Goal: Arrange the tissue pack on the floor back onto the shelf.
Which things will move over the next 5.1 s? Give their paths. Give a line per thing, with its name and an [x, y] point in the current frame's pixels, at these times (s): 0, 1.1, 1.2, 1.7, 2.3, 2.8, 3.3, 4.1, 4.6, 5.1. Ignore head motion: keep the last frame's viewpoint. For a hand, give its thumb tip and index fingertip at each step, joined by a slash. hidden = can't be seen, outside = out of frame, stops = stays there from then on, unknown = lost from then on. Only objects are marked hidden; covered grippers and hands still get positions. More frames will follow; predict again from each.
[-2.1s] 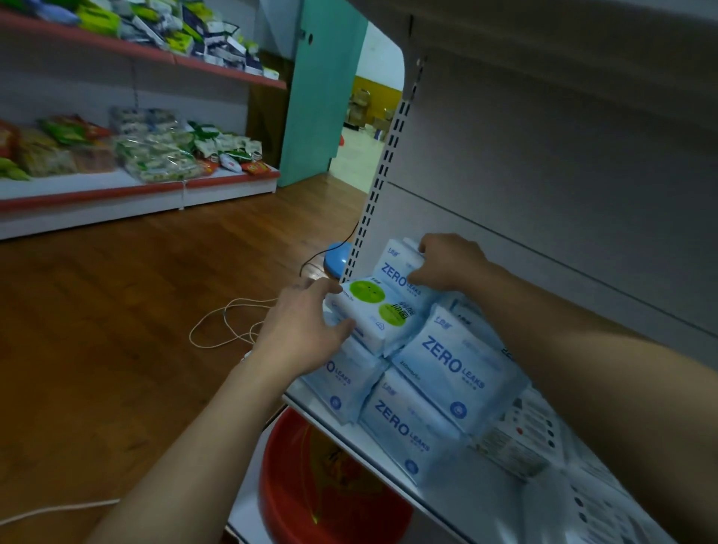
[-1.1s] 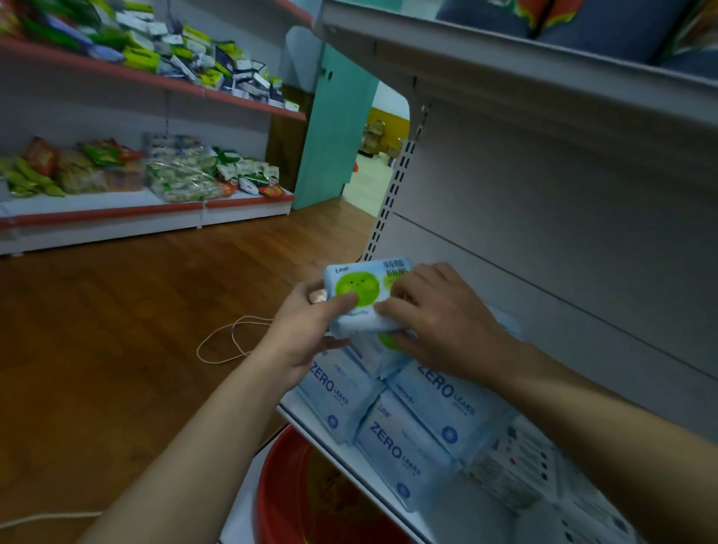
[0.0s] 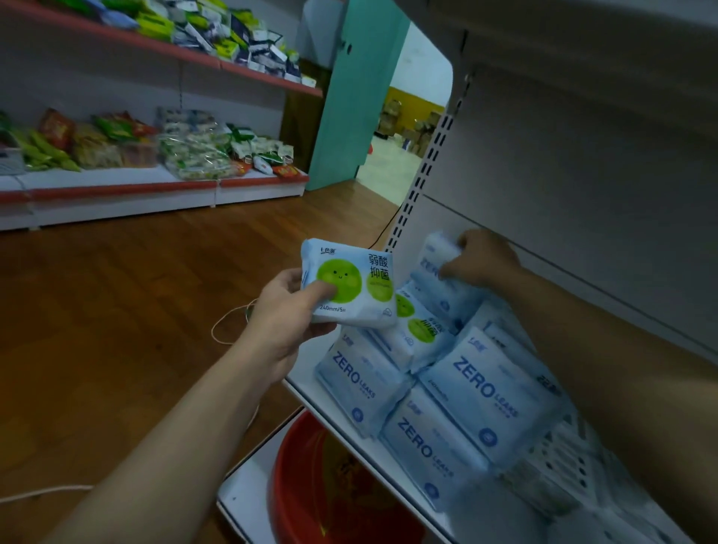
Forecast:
light blue tissue pack with green circles: [349, 284] [311, 248] [311, 249] [311, 269] [300, 279] [275, 288] [246, 279] [232, 276] [203, 272] [186, 305]
light blue tissue pack with green circles: [444, 277] [332, 300] [334, 301] [325, 321] [309, 328] [285, 335] [269, 332] hidden hidden hidden
light blue tissue pack with green circles: [413, 332] [413, 332] [404, 322] [407, 310] [414, 250] [319, 277] [299, 275] [279, 294] [263, 290] [244, 331]
light blue tissue pack with green circles: [361, 380] [361, 380] [361, 380] [361, 380] [361, 380] [361, 380] [361, 380] [348, 377] [311, 372] [310, 393]
left hand: [332, 286]/[324, 272] [320, 264]/[301, 249] [318, 267]/[301, 251] [324, 287]/[301, 270] [308, 299]/[276, 271] [287, 321]/[260, 276] [273, 285]/[255, 238] [292, 303]/[233, 247] [277, 299]/[213, 245] [259, 348]/[196, 274]
right hand: [438, 275]/[456, 255] [413, 264]/[421, 258] [398, 305]/[421, 289] [386, 305]/[408, 301] [407, 242]/[429, 215] [345, 276]/[325, 245] [314, 264]/[305, 226] [365, 370]/[371, 335] [321, 435]/[339, 384] [297, 398]/[338, 345]

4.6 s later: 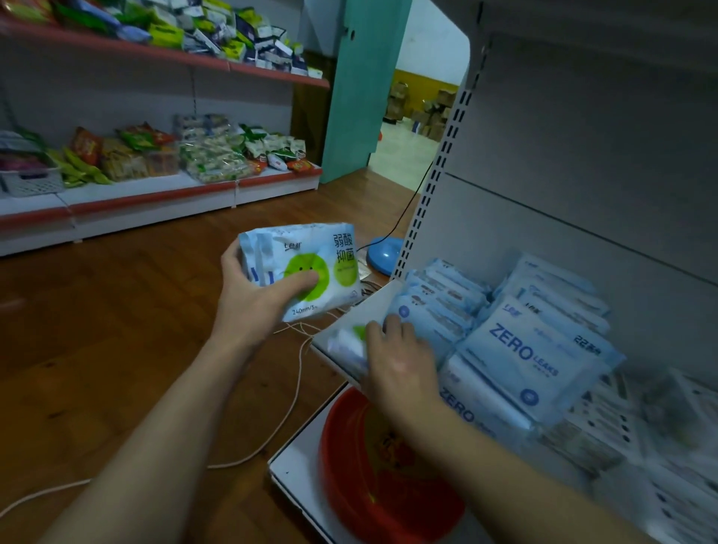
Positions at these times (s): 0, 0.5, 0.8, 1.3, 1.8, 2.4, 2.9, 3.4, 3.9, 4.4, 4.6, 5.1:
light blue tissue pack with green circles: [251, 260] [240, 291] [246, 293] [327, 300] [333, 296] [319, 293] [312, 287] hidden hidden hidden hidden hidden
light blue tissue pack with green circles: [311, 270] [294, 309] [303, 309] [331, 353] [332, 346] [345, 342] [350, 324] [343, 297] [314, 294] [321, 303] [324, 299] [294, 289]
light blue tissue pack with green circles: [353, 348] [356, 366] [354, 365] [387, 330] [397, 357] stops
light blue tissue pack with green circles: hidden hidden hidden hidden hidden hidden [434, 237] [438, 295] [404, 287] [389, 310] [389, 327] [377, 322]
light blue tissue pack with green circles: [424, 322] [424, 322] [424, 322] [424, 322] [422, 303] [422, 312] [430, 330] [430, 330] [430, 330] hidden hidden hidden
left hand: [320, 280]/[257, 235] [308, 326]/[244, 264] [311, 329]/[255, 265] [322, 373]/[308, 292] [329, 366]/[311, 289] [341, 358]/[317, 283] [350, 334]/[313, 276] [340, 308]/[329, 282] [313, 304]/[307, 284] [321, 304]/[308, 288] [326, 301]/[308, 286] [295, 293]/[282, 281]
right hand: [367, 405]/[380, 358] [342, 372]/[375, 323] [338, 374]/[365, 325] [382, 354]/[394, 298] [414, 319]/[416, 294] [408, 313]/[430, 301] [426, 252]/[445, 236] [420, 288]/[451, 268] [399, 280]/[420, 273] [400, 305]/[415, 300] [401, 333]/[394, 288] [349, 316]/[387, 291]

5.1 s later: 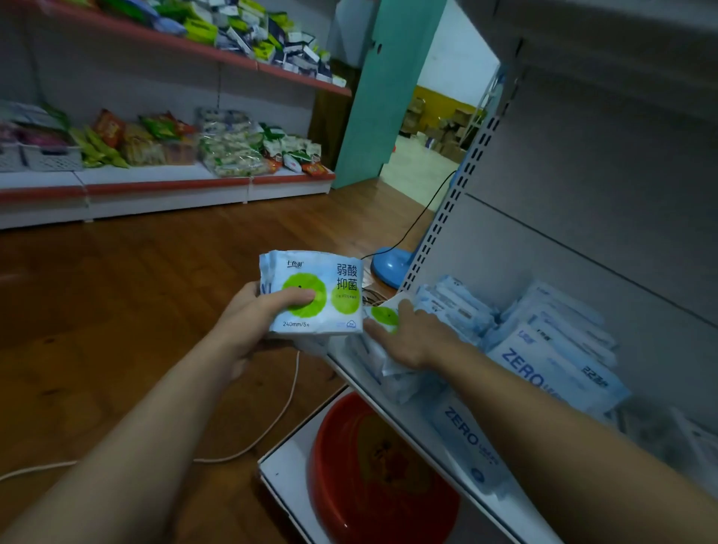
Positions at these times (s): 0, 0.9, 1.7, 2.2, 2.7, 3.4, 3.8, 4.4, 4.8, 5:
light blue tissue pack with green circles: hidden hidden [357, 313] [373, 320] [387, 325] [359, 346] [344, 326] [351, 309] [353, 305] [352, 302]
light blue tissue pack with green circles: hidden hidden hidden hidden [403, 364] [390, 358] [368, 344] stops
light blue tissue pack with green circles: [315, 293] [312, 295] [337, 364] [343, 360] [349, 357] [325, 360] [319, 317] [327, 298] [328, 295] [327, 293]
light blue tissue pack with green circles: [387, 333] [376, 354] [393, 315] [383, 308] [395, 308] [391, 316] [395, 349] stops
light blue tissue pack with green circles: [453, 347] [453, 347] [453, 347] [453, 347] [453, 347] [453, 347] [453, 347] [453, 347] [452, 337] [448, 323]
left hand: [316, 297]/[300, 284] [308, 300]/[313, 282] [324, 379]/[353, 332] unknown
right hand: [361, 324]/[399, 303] [346, 361]/[398, 314] [399, 355]/[389, 293] [397, 323]/[381, 286] [409, 321]/[390, 295] [385, 323]/[387, 293] [383, 332]/[400, 300] [416, 314]/[411, 307] [431, 333]/[447, 322] [428, 328]/[448, 322]

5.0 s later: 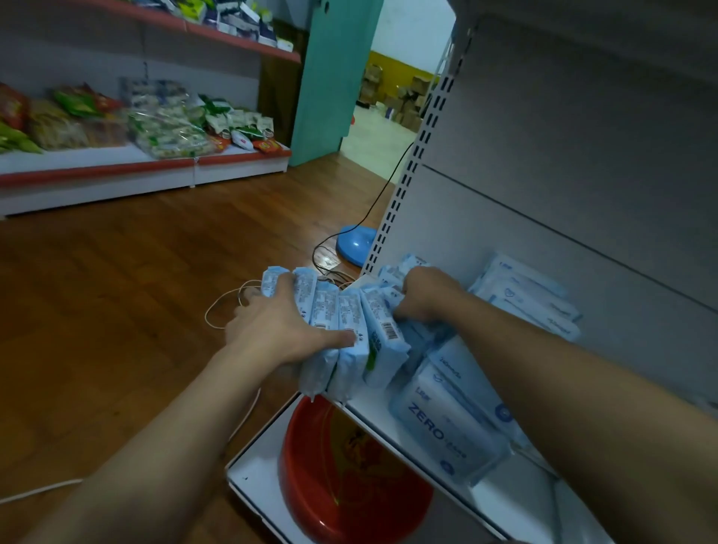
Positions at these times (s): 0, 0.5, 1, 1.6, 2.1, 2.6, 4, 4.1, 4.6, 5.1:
light blue tissue pack with green circles: [304, 294] [302, 293] [301, 294] [303, 294] [305, 295] [304, 293] [298, 304] [300, 302] [353, 340] [363, 342]
light blue tissue pack with green circles: [321, 334] [320, 334] [320, 331] [319, 334] [321, 335] [321, 335] [328, 339] [334, 338] [385, 336] [390, 337]
light blue tissue pack with green circles: [274, 286] [271, 286] [271, 285] [273, 285] [274, 285] [272, 285] [261, 292] [260, 293] [327, 364] [333, 364]
light blue tissue pack with green circles: [384, 334] [384, 334] [384, 334] [384, 334] [384, 334] [384, 334] [386, 346] [391, 350] [404, 322] [408, 327]
light blue tissue pack with green circles: [350, 340] [348, 341] [347, 356] [348, 342] [349, 343] [351, 342] [358, 338] [362, 337] hidden hidden
light blue tissue pack with green circles: [406, 314] [389, 304] [391, 309] [419, 241] [425, 271] [410, 305] hidden hidden hidden hidden
left hand: [355, 337]/[291, 275] [353, 336]/[290, 275] [350, 336]/[289, 275] [354, 335]/[290, 275] [355, 337]/[291, 278] [352, 336]/[291, 275] [341, 313]/[278, 273] [338, 309]/[275, 267] [352, 375]/[343, 336] [362, 382]/[331, 324]
right hand: [390, 313]/[411, 305] [369, 270]/[388, 284] [348, 285]/[383, 289] [427, 233]/[450, 229] [421, 258]/[446, 250] [403, 309]/[422, 299] [364, 341]/[370, 299] [370, 342]/[369, 292] [405, 326]/[391, 285] [459, 261]/[449, 243]

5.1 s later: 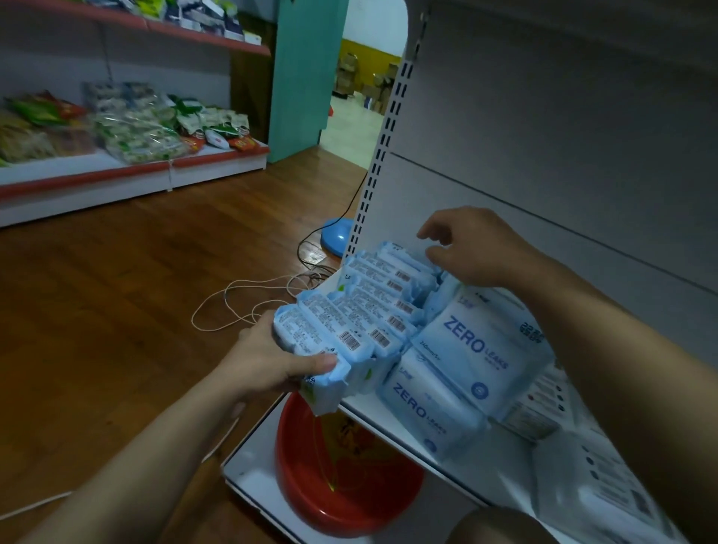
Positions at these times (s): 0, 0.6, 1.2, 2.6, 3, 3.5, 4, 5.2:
light blue tissue pack with green circles: [339, 332] [341, 335] [342, 332] [349, 339] [349, 340] [353, 347] [365, 353] [365, 353]
light blue tissue pack with green circles: [311, 356] [314, 360] [316, 359] [324, 369] [327, 369] [332, 381] [328, 393] [308, 368]
light blue tissue pack with green circles: [485, 348] [478, 348] [605, 340] [478, 386] [495, 413] [441, 433] [471, 359] [378, 271]
left hand: [337, 369]/[308, 317] [334, 400]/[302, 319] [334, 383]/[298, 317] [343, 389]/[299, 332] [348, 390]/[304, 316] [346, 402]/[316, 324] [334, 414]/[323, 339] [322, 377]/[309, 307]
right hand: [427, 246]/[417, 229] [479, 367]/[515, 309] [589, 359]/[650, 358] [449, 408]/[514, 349] [467, 421]/[511, 380] [436, 442]/[477, 422] [472, 366]/[508, 353] [348, 297]/[361, 259]

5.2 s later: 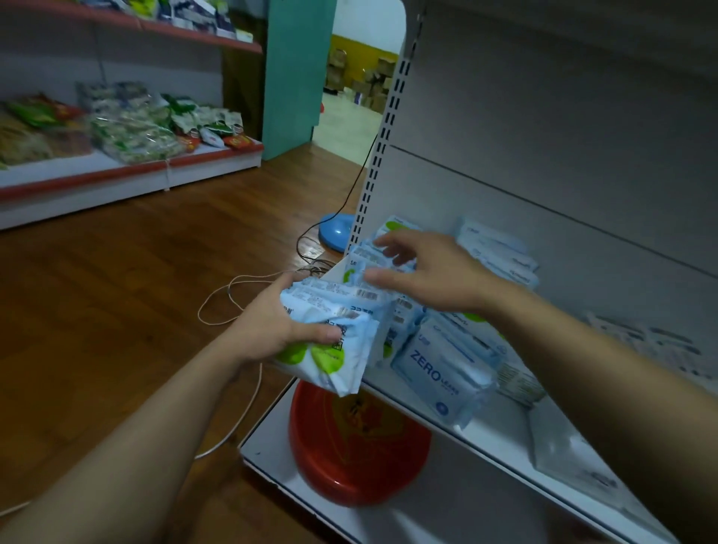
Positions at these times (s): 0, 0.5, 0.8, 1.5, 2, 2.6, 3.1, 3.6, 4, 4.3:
light blue tissue pack with green circles: [328, 337] [335, 275] [334, 256] [383, 260] [393, 262] stops
light blue tissue pack with green circles: [387, 249] [408, 235] [404, 252] [424, 250] stops
light blue tissue pack with green circles: [442, 374] [442, 374] [442, 374] [444, 372] [490, 377] [446, 330] [465, 389] [458, 377] [453, 375] [461, 377]
left hand: [340, 345]/[323, 286] [338, 266]/[314, 235] [327, 252]/[298, 216] [380, 273]/[331, 235] [379, 308]/[341, 277] [424, 332]/[403, 287] [437, 375]/[416, 339] [418, 360]/[404, 348] [431, 369]/[419, 356] [448, 376]/[436, 357]
right hand: [362, 272]/[370, 240] [418, 213]/[440, 228] [413, 237]/[425, 210] [441, 391]/[468, 356] [486, 384]/[506, 369] [474, 392]/[490, 329] [464, 405]/[504, 386] [465, 381]/[479, 357] [499, 338]/[548, 329] [514, 320]/[535, 312]

